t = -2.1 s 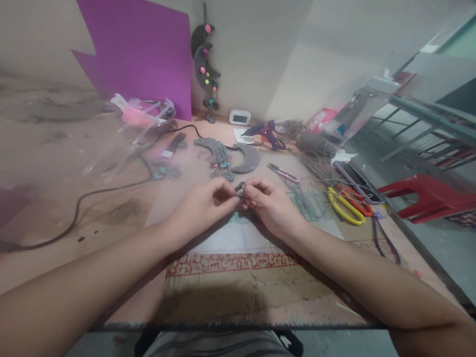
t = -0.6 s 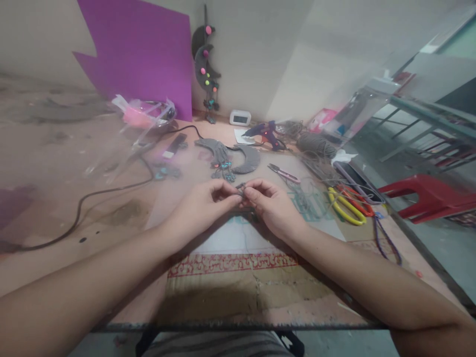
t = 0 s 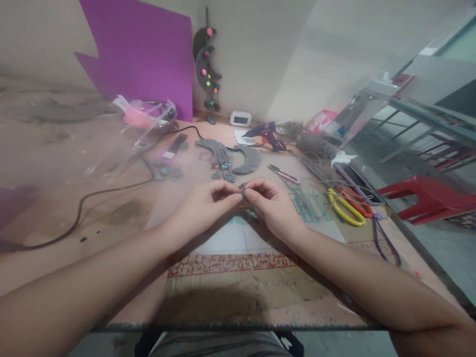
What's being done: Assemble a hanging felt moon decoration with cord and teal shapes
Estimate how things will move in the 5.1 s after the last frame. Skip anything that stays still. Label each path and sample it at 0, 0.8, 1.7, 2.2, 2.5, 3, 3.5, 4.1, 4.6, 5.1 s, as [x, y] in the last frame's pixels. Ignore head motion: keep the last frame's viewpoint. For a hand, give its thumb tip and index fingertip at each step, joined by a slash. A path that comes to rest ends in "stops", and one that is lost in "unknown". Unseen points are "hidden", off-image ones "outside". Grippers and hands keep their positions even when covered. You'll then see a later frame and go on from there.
gray cord: [244, 194] [250, 191] [258, 191] [257, 188] [247, 190] [248, 188] [250, 183] [252, 184] [244, 183] [241, 187]
left hand: [244, 196]/[241, 201] [242, 192]/[239, 195] [237, 190]/[234, 194] [238, 191]/[234, 194] [240, 192]/[237, 197] [238, 192]/[236, 195] [235, 187]/[232, 188] [236, 186]/[232, 189] [236, 188]/[234, 190] [237, 193]/[234, 187]
right hand: [243, 191]/[245, 191] [266, 170]/[268, 180] [294, 147]/[306, 139] [267, 163]/[266, 162] [248, 184]/[237, 180] [261, 170]/[251, 175] [268, 165]/[268, 159] [264, 170]/[269, 160] [247, 188]/[239, 180] [246, 192]/[242, 181]

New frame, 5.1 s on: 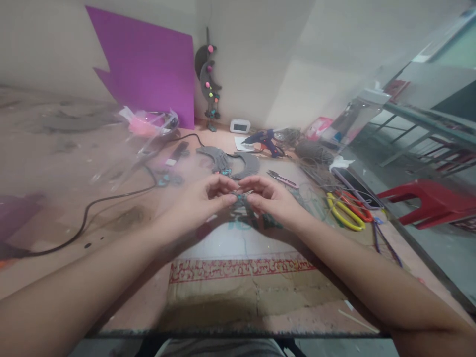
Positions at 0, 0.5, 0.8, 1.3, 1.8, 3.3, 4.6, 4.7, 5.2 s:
gray cord: [241, 192] [240, 195] [241, 196] [241, 197] [240, 197] [245, 196] [250, 198] hidden hidden
teal and gray felt heart: hidden hidden hidden hidden hidden [251, 182] [244, 200] stops
left hand: [237, 198]/[234, 193] [235, 197]/[233, 195] [236, 198]/[234, 196] [236, 199]/[234, 199] [236, 200]/[235, 200] [245, 209]/[242, 199] [239, 201]/[238, 191] [243, 203]/[245, 193] [235, 192]/[232, 202]
right hand: [245, 198]/[241, 187] [244, 199]/[241, 197] [243, 198]/[243, 202] [242, 198]/[243, 205] [241, 199]/[245, 200] [249, 188]/[249, 194] [253, 186]/[255, 182] [247, 195]/[249, 187] [247, 193]/[247, 187]

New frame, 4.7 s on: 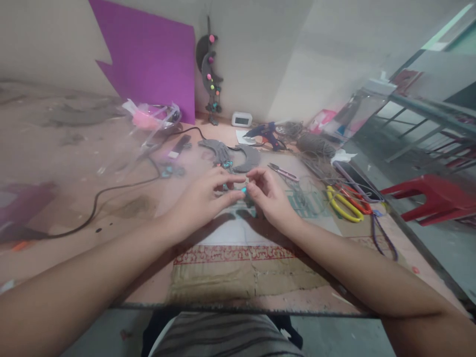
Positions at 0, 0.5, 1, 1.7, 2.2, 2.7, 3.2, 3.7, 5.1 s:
left hand: [243, 193]/[245, 184] [235, 182]/[232, 192] [245, 202]/[249, 201] [224, 170]/[228, 181] [231, 197]/[231, 192] [231, 202]/[228, 197] [210, 169]/[218, 171] [240, 187]/[241, 188] [239, 188]/[237, 188]
right hand: [246, 184]/[249, 178] [246, 183]/[247, 178] [242, 194]/[240, 178] [250, 176]/[250, 172] [251, 181]/[248, 179] [244, 196]/[245, 191] [253, 185]/[245, 188] [255, 192]/[244, 192] [247, 184]/[247, 192]

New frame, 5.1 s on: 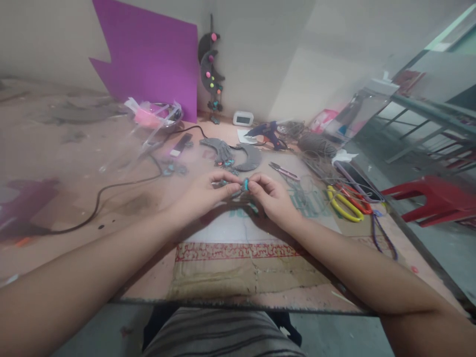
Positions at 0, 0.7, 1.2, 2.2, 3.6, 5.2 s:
gray cord: [244, 193] [248, 196] [249, 196] [242, 184] [243, 189] hidden
left hand: [240, 186]/[238, 187] [239, 174]/[248, 189] [246, 193]/[247, 188] [233, 182]/[239, 182] [238, 193]/[241, 191] [183, 147]/[187, 149]
right hand: [248, 182]/[248, 190] [251, 178]/[252, 187] [254, 176]/[255, 187] [249, 189]/[248, 167] [248, 188]/[247, 189] [239, 181]/[244, 188]

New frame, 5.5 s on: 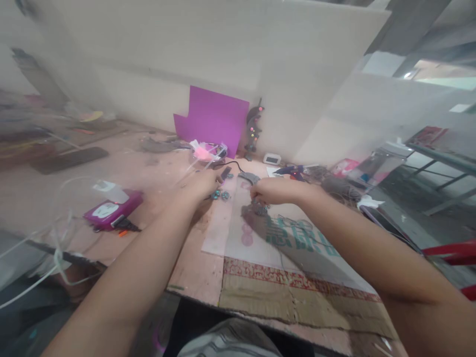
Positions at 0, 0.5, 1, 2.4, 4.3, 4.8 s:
left hand: [219, 188]/[222, 186] [225, 193]/[223, 191] [222, 180]/[221, 182] [252, 197]/[251, 198] [227, 180]/[226, 181] [235, 192]/[233, 194]
right hand: [263, 200]/[258, 207] [254, 188]/[242, 177] [293, 195]/[294, 197] [293, 209]/[291, 216] [287, 220]/[284, 218] [292, 215]/[286, 214]

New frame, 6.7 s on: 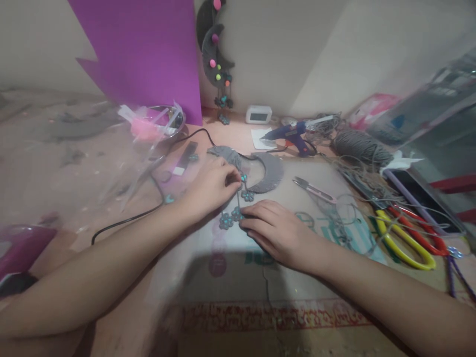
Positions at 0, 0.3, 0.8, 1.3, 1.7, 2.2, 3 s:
gray cord: hidden [300, 227] [274, 217] [271, 213] [274, 210] [275, 208] [283, 219]
gray felt moon with dangling charms: [229, 158] [229, 158] [229, 158] [229, 158] [229, 158] [232, 160] [231, 177]
left hand: [239, 184]/[238, 184] [238, 173]/[234, 179] [224, 167]/[228, 169] [239, 189]/[242, 184] [239, 187]/[237, 187] [235, 176]/[236, 179] [268, 234]/[262, 234]
right hand: [252, 231]/[242, 227] [302, 197]/[298, 198] [273, 214]/[274, 215] [277, 207]/[269, 205] [280, 202]/[274, 205] [284, 195]/[281, 199] [309, 194]/[302, 193]

